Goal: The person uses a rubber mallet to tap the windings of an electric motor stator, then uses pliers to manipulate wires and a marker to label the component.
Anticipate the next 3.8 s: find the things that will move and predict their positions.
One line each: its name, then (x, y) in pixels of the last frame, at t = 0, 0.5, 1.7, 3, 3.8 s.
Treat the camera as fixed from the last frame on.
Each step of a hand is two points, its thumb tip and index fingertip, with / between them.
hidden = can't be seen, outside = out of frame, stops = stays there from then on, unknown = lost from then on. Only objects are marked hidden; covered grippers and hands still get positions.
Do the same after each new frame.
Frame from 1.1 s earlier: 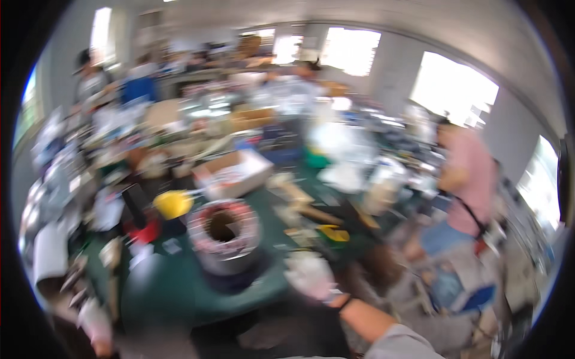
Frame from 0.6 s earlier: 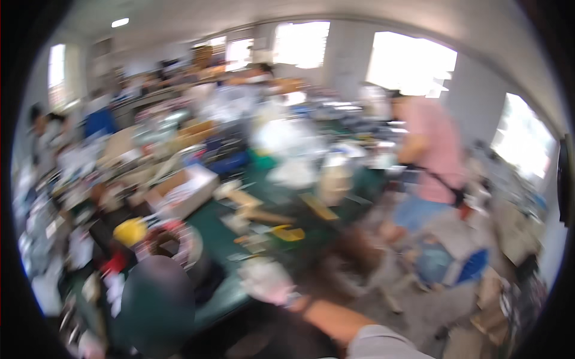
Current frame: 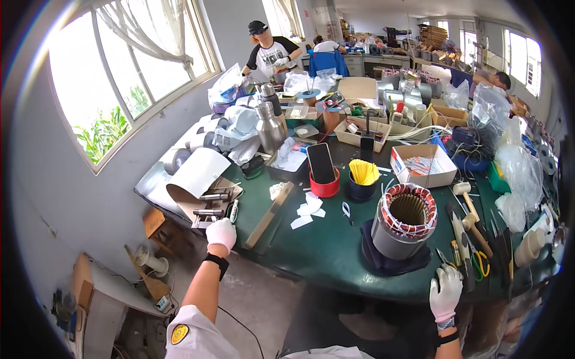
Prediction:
white paint marker with blue tip: (233, 212) (384, 308) (456, 244) (408, 344) (316, 209)
small marker cap: hidden hidden (338, 260) (385, 345) (301, 213)
left hand: (233, 226)/(227, 226) (353, 316)/(355, 308) (339, 267)/(334, 263) (378, 348)/(386, 326) (350, 256)/(347, 245)
right hand: (434, 282)/(440, 272) (367, 319)/(364, 308) (439, 240)/(439, 243) (385, 344)/(387, 339) (422, 229)/(430, 224)

